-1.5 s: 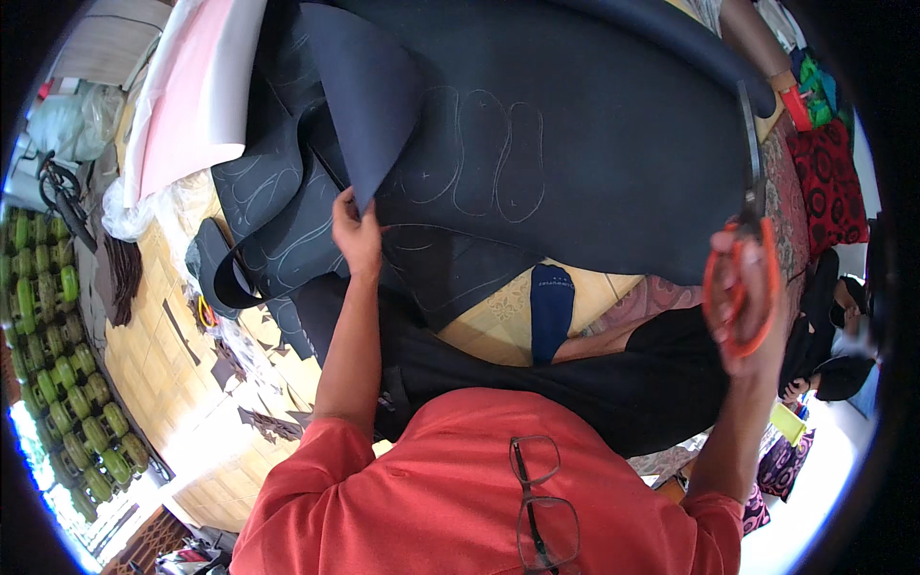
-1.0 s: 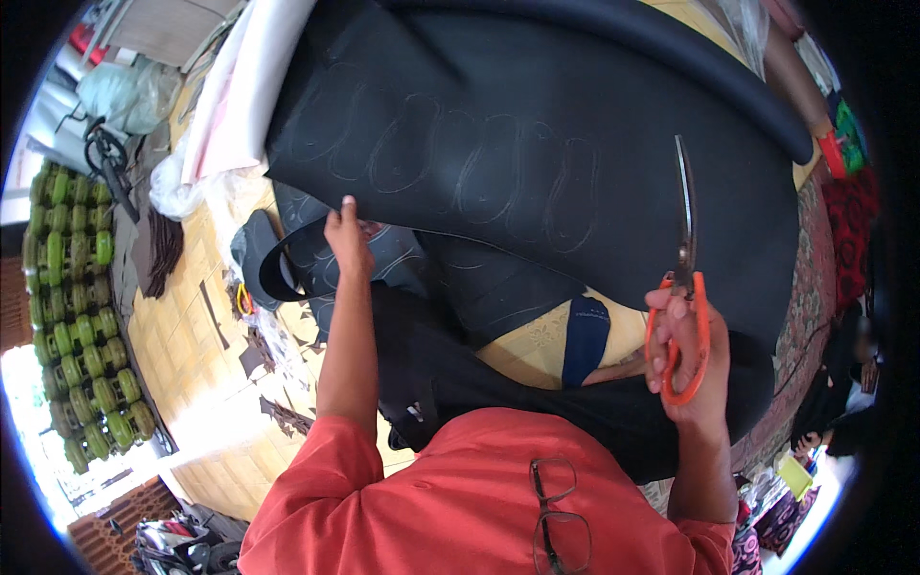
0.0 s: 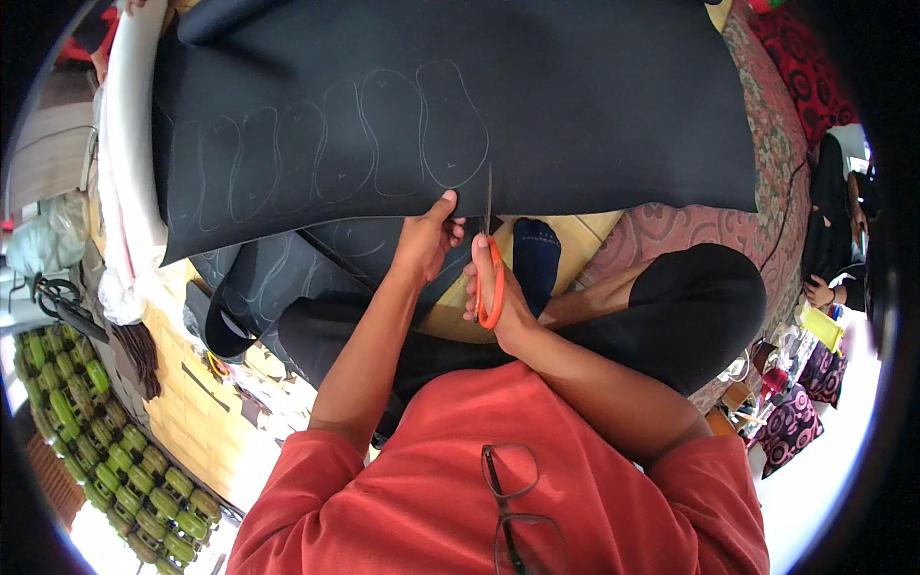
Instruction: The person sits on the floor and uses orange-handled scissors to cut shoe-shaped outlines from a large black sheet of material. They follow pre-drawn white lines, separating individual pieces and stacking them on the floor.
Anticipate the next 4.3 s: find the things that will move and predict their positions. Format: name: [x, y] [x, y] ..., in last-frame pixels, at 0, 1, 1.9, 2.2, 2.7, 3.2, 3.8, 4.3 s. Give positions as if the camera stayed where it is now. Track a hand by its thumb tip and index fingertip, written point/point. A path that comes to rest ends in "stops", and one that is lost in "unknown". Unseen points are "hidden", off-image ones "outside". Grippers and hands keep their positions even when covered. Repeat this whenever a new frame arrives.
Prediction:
orange-handled scissors: [489, 247] [489, 222] [503, 201] [506, 190] [505, 163] [489, 119] [482, 87] [508, 77]
left hand: [454, 193]/[458, 206] [451, 194]/[448, 211] [442, 197]/[440, 223] [438, 199]/[440, 226] [430, 202]/[439, 226] [427, 205]/[440, 224] [427, 204]/[438, 222] [293, 287]/[295, 277]
right hand: [480, 236]/[470, 277] [486, 211]/[471, 251] [502, 188]/[487, 230] [505, 180]/[495, 224] [497, 154]/[503, 200] [476, 105]/[482, 156] [472, 75]/[481, 119] [486, 65]/[520, 97]

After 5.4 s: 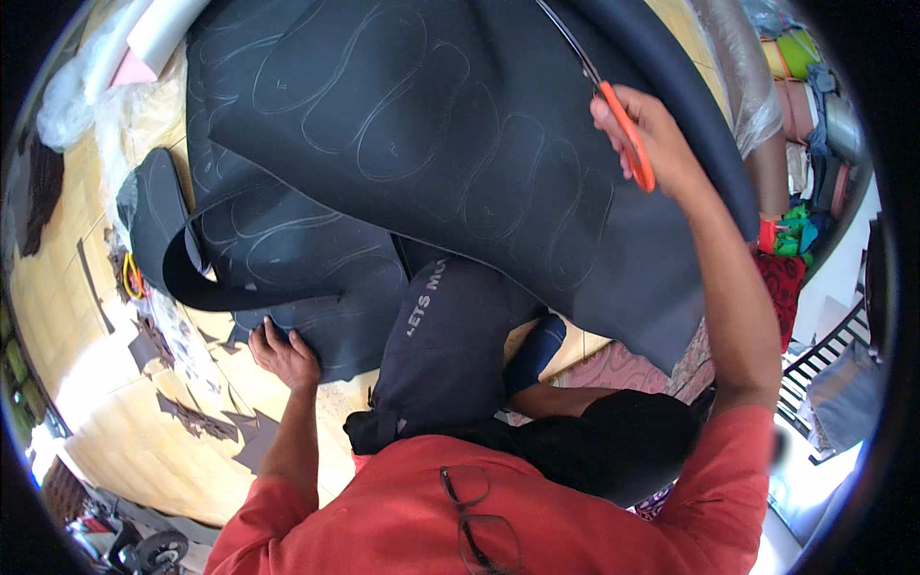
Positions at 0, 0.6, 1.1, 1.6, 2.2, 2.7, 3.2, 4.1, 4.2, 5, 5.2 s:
orange-handled scissors: [604, 91] [580, 39] [660, 184] [652, 226] [627, 213] [632, 206] [627, 192] [615, 179] [615, 178] [599, 152] [598, 148]
black sheet with a row of sole outlines: [424, 122] [424, 122] [424, 122] [409, 186] [430, 193] [433, 198] [439, 205] [445, 189] [442, 189] [441, 174] [441, 175]
left hand: [293, 331]/[264, 321] [296, 344]/[270, 337] [273, 336]/[247, 340] [584, 214]/[585, 210] [604, 227]/[604, 224] [600, 228]/[601, 221] [605, 226]/[605, 219] [610, 240]/[606, 234] [607, 241]/[602, 234] [619, 261]/[612, 254] [618, 265]/[610, 257]
right hand: [588, 101]/[613, 131] [581, 61]/[627, 64] [661, 189]/[668, 201] [657, 225]/[657, 248] [636, 206]/[626, 233] [636, 205]/[636, 227] [631, 195]/[638, 211] [616, 184]/[626, 197] [617, 185]/[626, 197] [600, 151]/[613, 176] [599, 145]/[615, 174]

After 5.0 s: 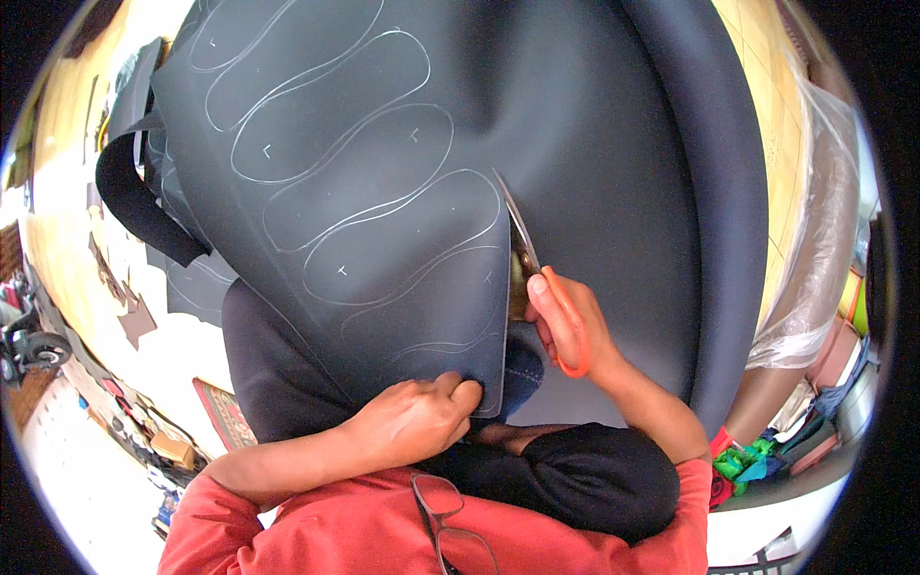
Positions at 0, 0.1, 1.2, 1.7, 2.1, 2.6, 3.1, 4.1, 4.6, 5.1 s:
orange-handled scissors: [540, 276] [541, 270] [522, 210] [499, 149] [482, 96] [437, 28] outside outside [514, 149] [285, 114]
black sheet with a row of sole outlines: [362, 187] [358, 188] [362, 136] [348, 110] [339, 105] [322, 89] [311, 90] [295, 114] [323, 148] [318, 129]
roll of black material: [661, 208] [661, 208] [661, 208] [661, 208] [661, 208] [661, 208] [661, 208] [673, 169] [450, 494] [450, 494]
left hand: [460, 413]/[454, 401] [452, 417]/[445, 404] [409, 458]/[410, 436] [393, 458]/[397, 438] [379, 462]/[387, 439] [363, 463]/[368, 443] [355, 465]/[364, 449] [355, 448]/[348, 437] [419, 417]/[408, 404] [180, 337]/[164, 336]
right hand: [533, 277]/[542, 313] [537, 270]/[544, 314] [516, 211]/[523, 251] [487, 144]/[494, 205] [470, 91]/[488, 161] [413, 16]/[447, 91] outside/[414, 33] [565, 5]/[619, 26] [462, 173]/[503, 178] [268, 203]/[292, 140]

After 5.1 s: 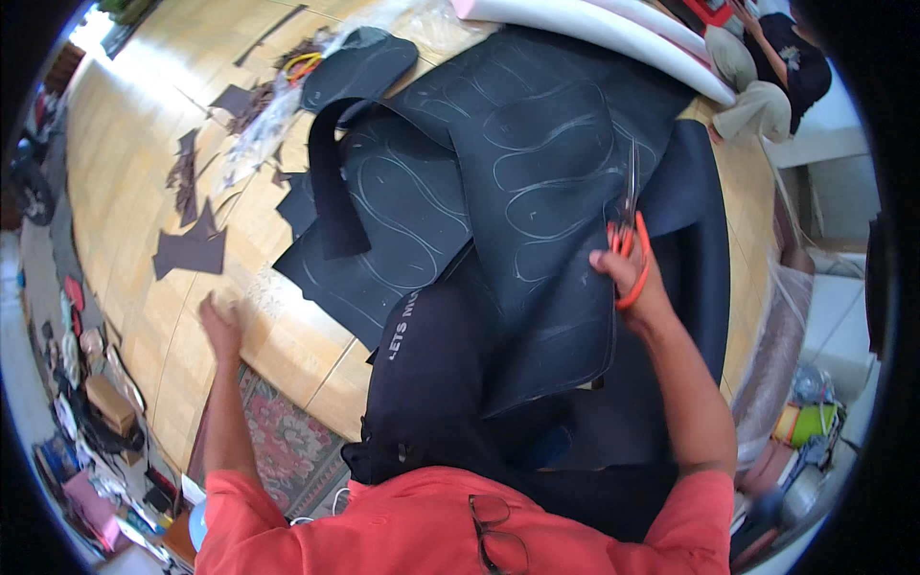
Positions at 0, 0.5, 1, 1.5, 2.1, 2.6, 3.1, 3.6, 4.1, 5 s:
orange-handled scissors: [630, 230] [664, 202] [548, 320] [519, 331] [466, 360] [454, 333] [445, 332] [471, 342] [454, 320] [307, 22]
black sheet with a row of sole outlines: [549, 223] [504, 255] [473, 268] [431, 199] [482, 243] [442, 219] [431, 238] [390, 218] [350, 216] [375, 233]
left hand: [231, 303]/[210, 291] [214, 285]/[194, 273] [216, 276]/[195, 267] [302, 266]/[320, 279] [288, 271]/[330, 280] [281, 262]/[329, 265] [297, 233]/[338, 237] [284, 220]/[290, 196] [250, 216]/[259, 193] [164, 243]/[151, 222]
right hand: [596, 254]/[606, 235] [627, 195]/[631, 193] [508, 280]/[506, 265] [474, 280]/[470, 254] [445, 340]/[454, 344] [413, 322]/[417, 334] [465, 385]/[465, 391] [438, 354]/[440, 356] [417, 316]/[438, 316] [294, 45]/[317, 31]

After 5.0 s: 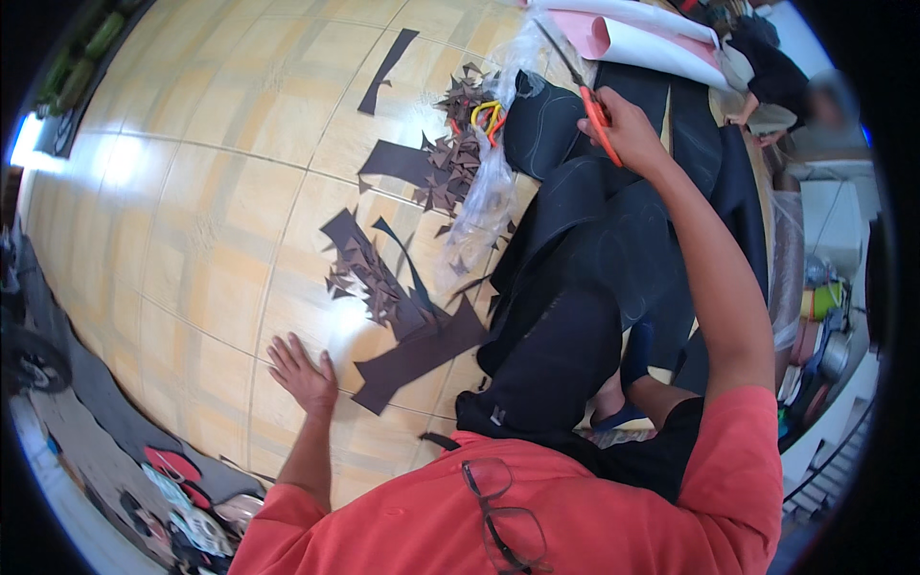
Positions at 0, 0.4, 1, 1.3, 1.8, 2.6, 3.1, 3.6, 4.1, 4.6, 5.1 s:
orange-handled scissors: [588, 98] [578, 161] [658, 250] [585, 300] [570, 281] [564, 280] [565, 276] [567, 282] [595, 331] [609, 319] [469, 361]
black sheet with a row of sole outlines: [618, 252] [618, 252] [618, 252] [618, 252] [618, 252] [618, 252] [618, 252] [618, 252] [593, 297] [564, 262] [425, 320]
stack of black sole pieces: [543, 122] [543, 122] [543, 122] [543, 122] [536, 120] [554, 127] [432, 88] [160, 229] [162, 248] stops
left hand: [323, 355]/[289, 337] [314, 347]/[284, 331] [291, 345]/[273, 324] [193, 257]/[191, 250] [519, 136]/[487, 117] [536, 140]/[523, 117] [378, 97]/[369, 72] [147, 232]/[125, 229] [472, 332]/[455, 319] [451, 182]/[434, 176] [257, 289]/[295, 270]
right hand: [580, 122]/[599, 112] [558, 188]/[582, 191] [630, 266]/[650, 269] [564, 297]/[567, 304] [553, 282]/[556, 286] [545, 282]/[549, 285] [544, 281]/[548, 283] [548, 283]/[556, 289] [594, 333]/[607, 342] [589, 306]/[597, 309] [438, 377]/[447, 372]

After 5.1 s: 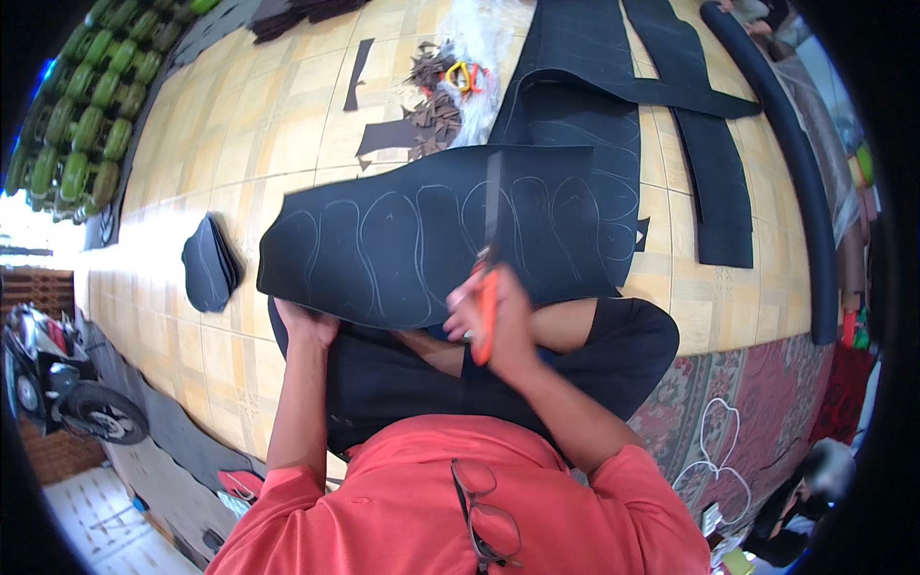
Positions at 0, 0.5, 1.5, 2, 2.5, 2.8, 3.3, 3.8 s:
orange-handled scissors: [486, 270] [616, 224] [641, 231] [635, 221] [637, 215] [596, 212] [449, 333] [387, 339]
black sheet with a row of sole outlines: [424, 237] [384, 198] [302, 204] stops
long black strip with sole outlines: [597, 83] [597, 83] [597, 83] [594, 67] [478, 80] [315, 277] [301, 269] [255, 286]
left hand: [277, 264]/[310, 244] [264, 236]/[252, 217] [416, 220]/[428, 239] [475, 82]/[468, 93] [313, 194]/[285, 186] [256, 351]/[208, 345] [341, 283]/[359, 275] [323, 279]/[318, 263]
right hand: [455, 294]/[467, 290] [604, 233]/[619, 233] [622, 241]/[630, 245] [619, 229]/[632, 233] [623, 221]/[644, 221] [578, 216]/[589, 221] [450, 327]/[437, 354] [378, 339]/[385, 361]

